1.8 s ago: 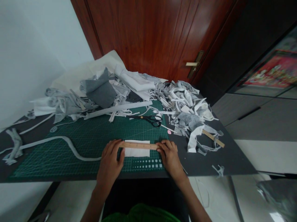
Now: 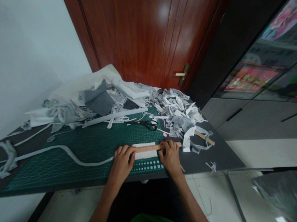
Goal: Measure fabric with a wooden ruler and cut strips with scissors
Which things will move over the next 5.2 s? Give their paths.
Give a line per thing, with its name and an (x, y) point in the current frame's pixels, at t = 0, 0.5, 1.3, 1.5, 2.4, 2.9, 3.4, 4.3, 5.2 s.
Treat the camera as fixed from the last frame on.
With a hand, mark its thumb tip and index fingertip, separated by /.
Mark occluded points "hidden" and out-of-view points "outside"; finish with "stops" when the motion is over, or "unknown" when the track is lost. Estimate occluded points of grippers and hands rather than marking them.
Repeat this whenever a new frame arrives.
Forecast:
left hand: (134, 152)/(136, 152) (134, 152)/(136, 150) (131, 151)/(132, 146) (133, 151)/(135, 147) (134, 155)/(140, 149) (137, 156)/(143, 148) (137, 161)/(146, 155) (138, 164)/(144, 159) (138, 163)/(144, 150)
right hand: (163, 149)/(160, 145) (163, 150)/(160, 145) (161, 149)/(158, 144) (161, 149)/(158, 144) (165, 137)/(163, 136) (156, 147)/(155, 143) (157, 146)/(156, 144) (157, 151)/(155, 148) (158, 151)/(156, 148)

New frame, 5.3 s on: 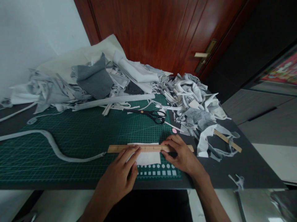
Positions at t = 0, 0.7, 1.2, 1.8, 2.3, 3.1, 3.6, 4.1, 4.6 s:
pink tailor's chalk: (174, 130) (174, 130) (167, 132) (128, 143) (127, 144) (134, 144) (148, 144) (162, 144) hidden
left hand: (135, 163)/(144, 148) (136, 165)/(144, 149) (135, 165)/(143, 149) (134, 166)/(142, 153) (134, 166)/(142, 157) (134, 166)/(144, 151) (134, 165)/(144, 150) (134, 165)/(144, 150) (137, 165)/(145, 153)
right hand: (163, 151)/(161, 147) (174, 129)/(173, 131) (169, 131)/(167, 132) (128, 143)/(126, 145) (127, 145)/(126, 147) (135, 145)/(133, 147) (148, 144)/(146, 145) (163, 143)/(161, 146) (164, 122)/(161, 118)

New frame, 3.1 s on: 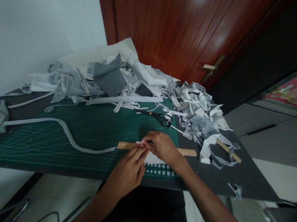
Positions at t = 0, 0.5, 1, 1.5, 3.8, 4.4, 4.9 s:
wooden ruler: (156, 149) (156, 149) (157, 148) (158, 149) (159, 148) (163, 148) (163, 153)
black scissors: (157, 117) (157, 117) (157, 117) (157, 117) hidden (181, 162) (173, 158)
pink tailor's chalk: (143, 142) (155, 143) (168, 145) hidden (174, 134) stops
white rectangular fabric piece: (152, 157) (152, 157) (152, 157) (152, 157) (152, 156) (153, 157) (156, 148)
left hand: (141, 162)/(152, 149) (141, 161)/(152, 148) (142, 161)/(151, 149) (145, 161)/(152, 152) (161, 142)/(162, 146) (161, 142)/(161, 145) (163, 143)/(162, 145)
right hand: (143, 143)/(141, 144) (156, 144)/(153, 145) (169, 145)/(167, 147) (171, 125)/(169, 121) unknown

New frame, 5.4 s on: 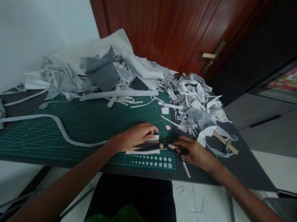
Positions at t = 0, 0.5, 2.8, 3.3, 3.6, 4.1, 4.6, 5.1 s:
black scissors: (164, 146) (168, 143) hidden (174, 140) (172, 140) stops
left hand: (154, 135)/(158, 134) (136, 136)/(141, 134) (158, 136)/(158, 137) stops
right hand: (184, 152)/(173, 149) (186, 151)/(175, 143) unknown

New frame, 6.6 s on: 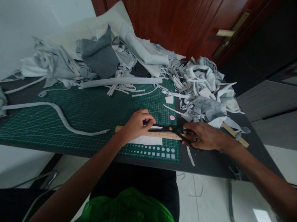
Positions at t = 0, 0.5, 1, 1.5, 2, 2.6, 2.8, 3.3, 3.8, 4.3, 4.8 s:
left hand: (155, 121)/(155, 125) (157, 123)/(156, 126) (149, 114)/(152, 120) (140, 127)/(141, 127) stops
right hand: (185, 141)/(187, 136) (185, 141)/(186, 135) (184, 141)/(189, 137) (185, 140)/(188, 136) (184, 141)/(189, 136) (185, 141)/(189, 136) (185, 141)/(190, 137) (185, 141)/(190, 137) (185, 141)/(191, 138) stops

